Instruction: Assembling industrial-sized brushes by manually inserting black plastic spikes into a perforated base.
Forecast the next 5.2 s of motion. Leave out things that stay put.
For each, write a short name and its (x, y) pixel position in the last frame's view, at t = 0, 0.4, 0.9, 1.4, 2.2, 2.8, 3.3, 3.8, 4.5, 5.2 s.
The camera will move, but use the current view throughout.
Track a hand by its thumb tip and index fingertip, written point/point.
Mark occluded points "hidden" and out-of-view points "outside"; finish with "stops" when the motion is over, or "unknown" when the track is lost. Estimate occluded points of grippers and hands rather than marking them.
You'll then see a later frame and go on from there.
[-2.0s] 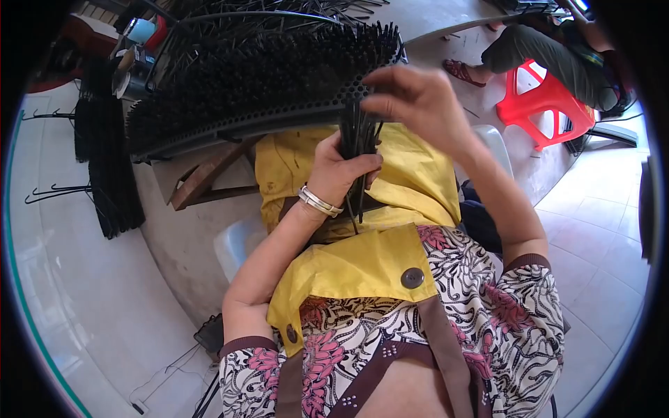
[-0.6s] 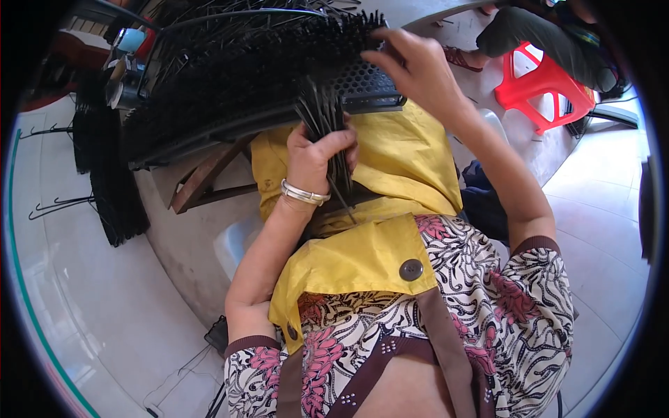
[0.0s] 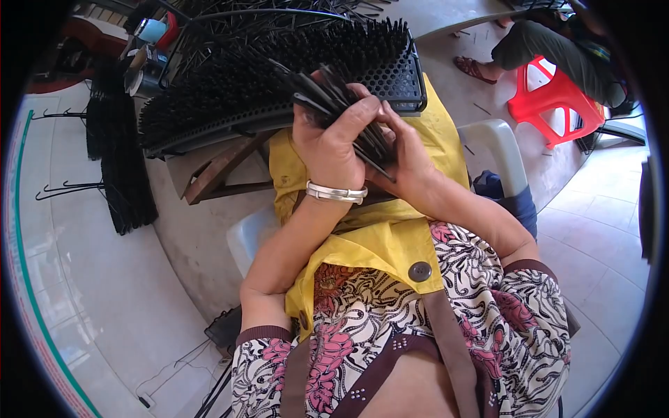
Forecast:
bundle of black plastic spikes: (340, 113) (367, 118) (360, 146) (352, 149) (350, 148) (346, 146) (347, 147) (347, 145) (346, 144) (341, 141)
black plastic spike: hidden hidden (380, 134) (434, 53) (411, 46) hidden hidden hidden hidden hidden
black plastic spike: hidden hidden hidden hidden hidden hidden (397, 142) (407, 50) hidden hidden
black plastic spike: hidden hidden hidden hidden hidden hidden hidden hidden (378, 139) (407, 52)
left hand: (371, 101)/(339, 73) (398, 125)/(388, 110) (382, 157)/(381, 148) (372, 151)/(370, 147) (372, 153)/(374, 151) (370, 149)/(371, 146) (374, 151)/(371, 143) (374, 150)/(372, 147) (370, 147)/(370, 141) (366, 144)/(361, 138)
right hand: (383, 108)/(351, 118) (390, 106)/(360, 107) (387, 124)/(384, 120) (458, 42)/(459, 39) (422, 28)/(427, 26) (396, 104)/(398, 91) (412, 111)/(412, 100) (421, 33)/(424, 24) (392, 110)/(393, 96) (424, 42)/(426, 32)

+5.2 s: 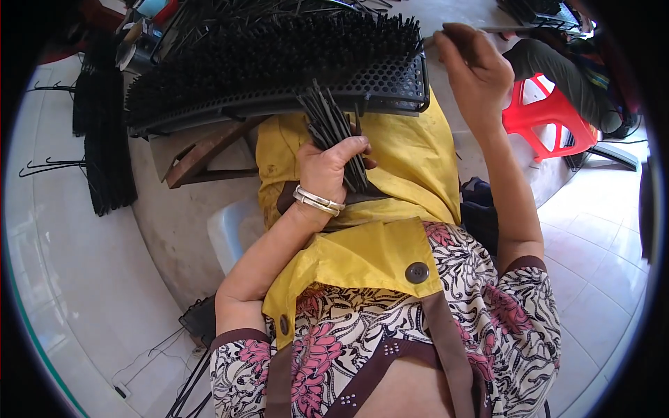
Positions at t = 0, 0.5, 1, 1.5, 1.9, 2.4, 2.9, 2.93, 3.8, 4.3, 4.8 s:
bundle of black plastic spikes: (336, 134) (337, 135) (342, 139) (340, 136) (343, 137) (343, 132) (329, 131) (328, 132) (324, 131) stops
black plastic spike: (416, 51) (399, 35) hidden hidden hidden hidden hidden hidden hidden hidden hidden
black plastic spike: hidden hidden (369, 131) (402, 40) hidden hidden hidden hidden hidden hidden hidden
black plastic spike: hidden hidden hidden hidden hidden (386, 88) (373, 45) (368, 50) hidden hidden hidden
black plastic spike: hidden hidden hidden hidden hidden hidden hidden hidden (396, 44) (356, 60) hidden
left hand: (362, 139)/(357, 132) (366, 142)/(361, 134) (371, 146)/(367, 137) (369, 141)/(368, 140) (371, 143)/(369, 143) (368, 142)/(368, 144) (354, 135)/(354, 134) (354, 135)/(353, 133) stops
right hand: (436, 43)/(439, 34) (405, 35)/(405, 26) (377, 125)/(372, 108) (408, 34)/(418, 23) (378, 57)/(379, 47) (410, 59)/(409, 58) (383, 40)/(384, 30) (375, 44)/(375, 34) (403, 41)/(408, 32) (364, 61)/(366, 53) (363, 74)/(362, 59)

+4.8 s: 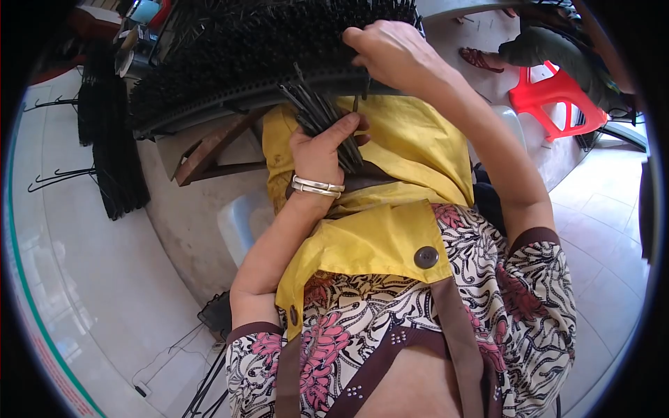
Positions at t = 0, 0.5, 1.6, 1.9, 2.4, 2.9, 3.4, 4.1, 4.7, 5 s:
bundle of black plastic spikes: (324, 119) (329, 119) (336, 120) (357, 133) (349, 127) (340, 126) (338, 124) (338, 126) stops
black plastic spike: (355, 108) (362, 114) (340, 42) hidden hidden hidden hidden hidden hidden hidden
black plastic spike: hidden hidden hidden (354, 94) (401, 29) hidden hidden hidden hidden hidden
black plastic spike: hidden hidden hidden hidden hidden (368, 112) (392, 61) hidden hidden hidden
black plastic spike: hidden hidden hidden hidden hidden hidden hidden (364, 111) (383, 34) hidden
left hand: (355, 115)/(352, 114) (359, 117)/(355, 113) (366, 121)/(365, 123) (385, 141)/(381, 139) (373, 132)/(374, 123) (370, 131)/(365, 118) (363, 123)/(365, 118) (363, 123)/(363, 116) (363, 118)/(366, 124) (366, 121)/(367, 126)
right hand: (361, 57)/(359, 42) (365, 102)/(362, 92) (353, 48)/(358, 41) (361, 74)/(356, 71) (415, 17)/(414, 13) (382, 30)/(385, 29) (400, 40)/(400, 36) (374, 73)/(366, 56) (394, 21)/(401, 14) (366, 54)/(356, 38)

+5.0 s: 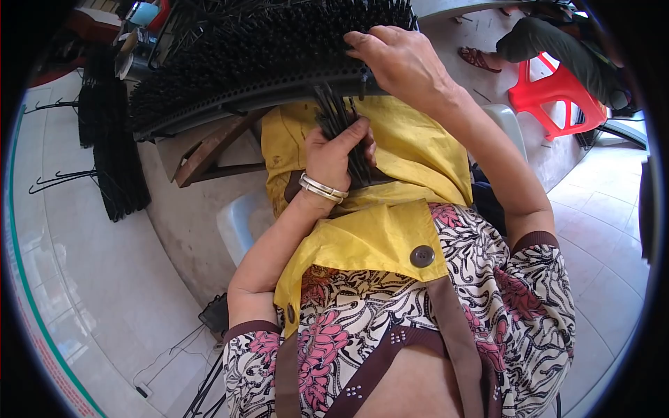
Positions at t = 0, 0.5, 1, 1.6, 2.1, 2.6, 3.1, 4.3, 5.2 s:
bundle of black plastic spikes: (341, 125) (354, 130) (353, 135) (354, 134) (358, 135) (363, 136) (355, 134) (345, 131) (345, 129)
black plastic spike: hidden hidden (384, 123) (413, 26) hidden hidden hidden hidden hidden
black plastic spike: hidden hidden hidden hidden hidden hidden (383, 152) (418, 29) hidden
black plastic spike: hidden hidden hidden hidden hidden hidden (385, 114) (377, 111) (413, 28)
left hand: (363, 121)/(365, 126) (374, 127)/(378, 125) (376, 135)/(382, 128) (380, 137)/(382, 133) (380, 139)/(383, 135) (388, 144)/(395, 138) (381, 138)/(380, 131) (374, 134)/(366, 123) (372, 127)/(367, 121)
right hand: (362, 54)/(352, 39) (359, 53)/(366, 42) (391, 104)/(391, 95) (420, 12)/(429, 6) (386, 23)/(392, 15) (378, 111)/(379, 110) (399, 119)/(400, 114) (437, 14)/(440, 7) (428, 14)/(434, 3)

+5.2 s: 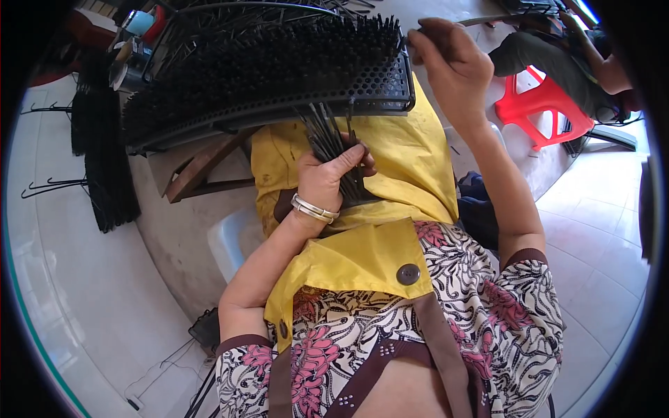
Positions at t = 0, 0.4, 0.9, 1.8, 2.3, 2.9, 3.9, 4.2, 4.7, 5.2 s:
bundle of black plastic spikes: (332, 149) (335, 160) (332, 159) (339, 170) (335, 161) (335, 157) (351, 158) (332, 160) (331, 145) (335, 149)
black plastic spike: hidden hidden hidden (391, 133) (400, 52) hidden hidden hidden hidden hidden
black plastic spike: hidden hidden hidden hidden hidden hidden hidden hidden (389, 86) (362, 57)
left hand: (359, 148)/(353, 142) (349, 154)/(346, 145) (347, 158)/(346, 147) (359, 183)/(360, 177) (356, 164)/(356, 159) (356, 161)/(360, 156) (371, 156)/(370, 154) (352, 155)/(356, 154) (355, 141)/(359, 140) (358, 149)/(362, 148)
right hand: (414, 36)/(420, 24) (370, 63)/(368, 51) (345, 77)/(357, 71) (409, 99)/(408, 95) (430, 36)/(432, 25) (381, 51)/(373, 40) (394, 35)/(409, 37) (371, 62)/(382, 52) (398, 70)/(394, 63) (369, 45)/(372, 36)

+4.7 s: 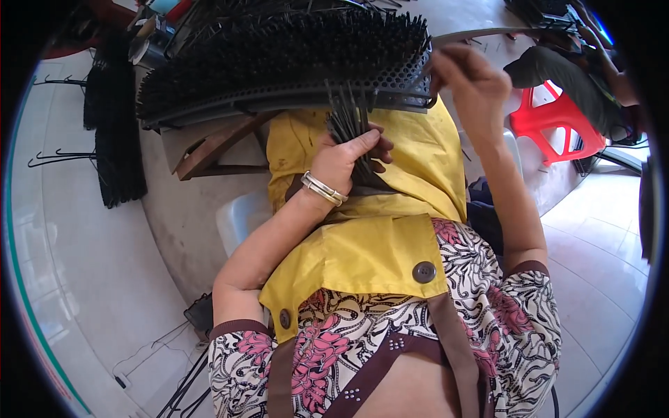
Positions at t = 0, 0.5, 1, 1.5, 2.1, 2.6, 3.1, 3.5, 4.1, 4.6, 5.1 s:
bundle of black plastic spikes: (353, 134) (357, 138) (363, 145) (358, 141) (360, 140) (353, 139) (353, 139) (356, 140) (362, 143) (375, 127) (380, 143)
black plastic spike: (416, 82) (391, 51) hidden hidden hidden hidden hidden hidden hidden hidden hidden
black plastic spike: hidden hidden (382, 120) (418, 46) hidden hidden hidden hidden hidden hidden hidden
black plastic spike: hidden hidden hidden hidden (377, 123) (408, 94) (398, 47) hidden hidden hidden hidden
black plastic spike: hidden hidden hidden hidden hidden hidden hidden hidden hidden (451, 67) (431, 51)
left hand: (378, 132)/(381, 132) (380, 140)/(383, 140) (385, 145)/(393, 147) (382, 140)/(391, 143) (383, 143)/(390, 146) (374, 136)/(382, 143) (376, 137)/(383, 146) (378, 143)/(385, 148) (384, 148)/(392, 151) (401, 132)/(404, 136) (404, 146)/(407, 151)
right hand: (426, 67)/(423, 61) (400, 41)/(403, 32) (393, 89)/(398, 84) (427, 38)/(429, 32) (395, 70)/(391, 58) (425, 66)/(424, 65) (408, 41)/(412, 35) (386, 51)/(389, 44) (384, 107)/(384, 85) (475, 54)/(472, 48) (457, 27)/(459, 26)

